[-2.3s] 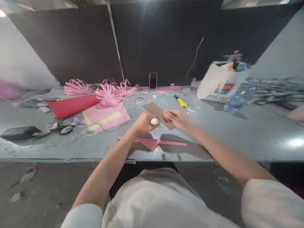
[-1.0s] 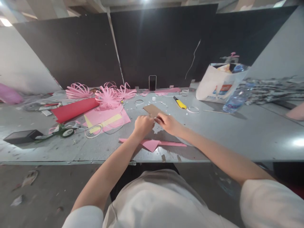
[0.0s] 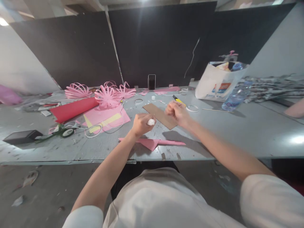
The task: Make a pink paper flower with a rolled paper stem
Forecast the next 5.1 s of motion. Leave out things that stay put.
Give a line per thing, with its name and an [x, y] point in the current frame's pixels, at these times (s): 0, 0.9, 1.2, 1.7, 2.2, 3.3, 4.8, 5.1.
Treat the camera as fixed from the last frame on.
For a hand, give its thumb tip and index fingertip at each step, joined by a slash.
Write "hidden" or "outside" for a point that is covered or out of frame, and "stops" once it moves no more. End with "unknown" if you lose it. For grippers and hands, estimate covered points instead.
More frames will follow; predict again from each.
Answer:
green and white glue stick: [151, 122] [152, 120] [152, 120] [154, 122] [154, 121] [146, 115] [154, 118] [156, 117]
left hand: [153, 117]/[151, 123] [155, 118]/[151, 123] [157, 121]/[153, 124] [157, 124]/[154, 127] [158, 123]/[154, 126] [155, 114]/[145, 120] [161, 121]/[154, 124] [159, 120]/[154, 122]
right hand: [167, 103]/[175, 111] [159, 113]/[158, 114] [158, 119]/[157, 120] [159, 120]/[158, 124] [160, 120]/[159, 122] [167, 104]/[168, 102] [161, 119]/[157, 121] [163, 118]/[161, 119]

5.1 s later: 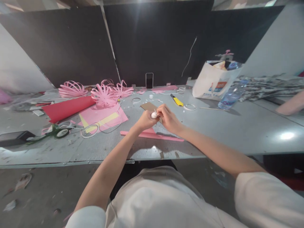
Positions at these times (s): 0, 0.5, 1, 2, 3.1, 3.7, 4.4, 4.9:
green and white glue stick: [154, 115] [154, 117] [151, 119] [153, 127] [154, 119] [153, 119] [151, 116] [151, 117]
left hand: [157, 119]/[152, 121] [156, 124]/[151, 122] [153, 126]/[149, 125] [156, 137]/[152, 134] [153, 120]/[155, 119] [151, 120]/[154, 120] [152, 116]/[150, 118] [151, 118]/[151, 119]
right hand: [161, 117]/[159, 117] [158, 115]/[159, 116] [157, 112]/[157, 117] [156, 124]/[162, 127] [165, 105]/[167, 106] [157, 118]/[163, 122] [159, 109]/[158, 111] [155, 119]/[155, 121]

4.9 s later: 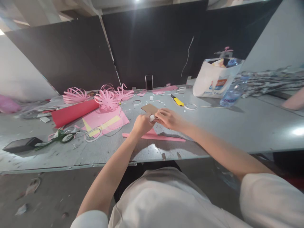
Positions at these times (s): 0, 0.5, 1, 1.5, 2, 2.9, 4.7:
green and white glue stick: [152, 118] [152, 120] [152, 124] [149, 121] [145, 117] [148, 119] [166, 114]
left hand: [152, 120]/[152, 121] [156, 121]/[152, 123] [153, 124]/[151, 127] [157, 119]/[152, 123] [145, 108]/[147, 118] [148, 108]/[149, 115] [161, 116]/[162, 117]
right hand: [155, 120]/[156, 122] [156, 119]/[160, 124] [166, 103]/[171, 111] [163, 108]/[170, 116] [163, 113]/[163, 114] [151, 121]/[151, 124] [158, 101]/[165, 108]

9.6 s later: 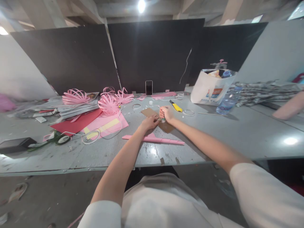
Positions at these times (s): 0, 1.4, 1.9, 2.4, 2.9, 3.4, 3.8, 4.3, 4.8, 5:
green and white glue stick: [163, 118] hidden hidden hidden [172, 117] [174, 111] [176, 108] [179, 111] stops
rolled pink paper sheet: [153, 139] [153, 139] [153, 139] [153, 139] [156, 140] [147, 141] [145, 135] [148, 136] [147, 138] [149, 135]
left hand: [160, 121]/[161, 119] [172, 117]/[173, 115] [168, 115]/[169, 115] [151, 113]/[152, 111] [152, 131]/[154, 131] [143, 143]/[146, 143] [146, 136]/[144, 138] [150, 139]/[148, 137] [149, 139]/[148, 140] [152, 138]/[150, 139]

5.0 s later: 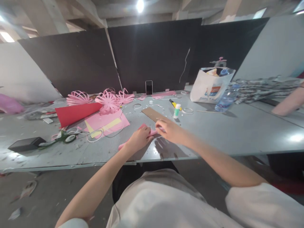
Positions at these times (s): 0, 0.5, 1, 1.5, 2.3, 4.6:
rolled pink paper sheet: [149, 134] [143, 134] [142, 131] [143, 130] [145, 134] [141, 131]
left hand: [152, 136]/[150, 137] [144, 139]/[147, 142] [139, 130]/[139, 127] [136, 125]/[135, 125] [132, 121]/[137, 122] [136, 119]/[138, 116]
right hand: [158, 128]/[158, 131] [144, 143]/[144, 141] [153, 135]/[144, 133] [139, 140]/[143, 139] [143, 157]/[147, 154] [138, 165]/[141, 149]

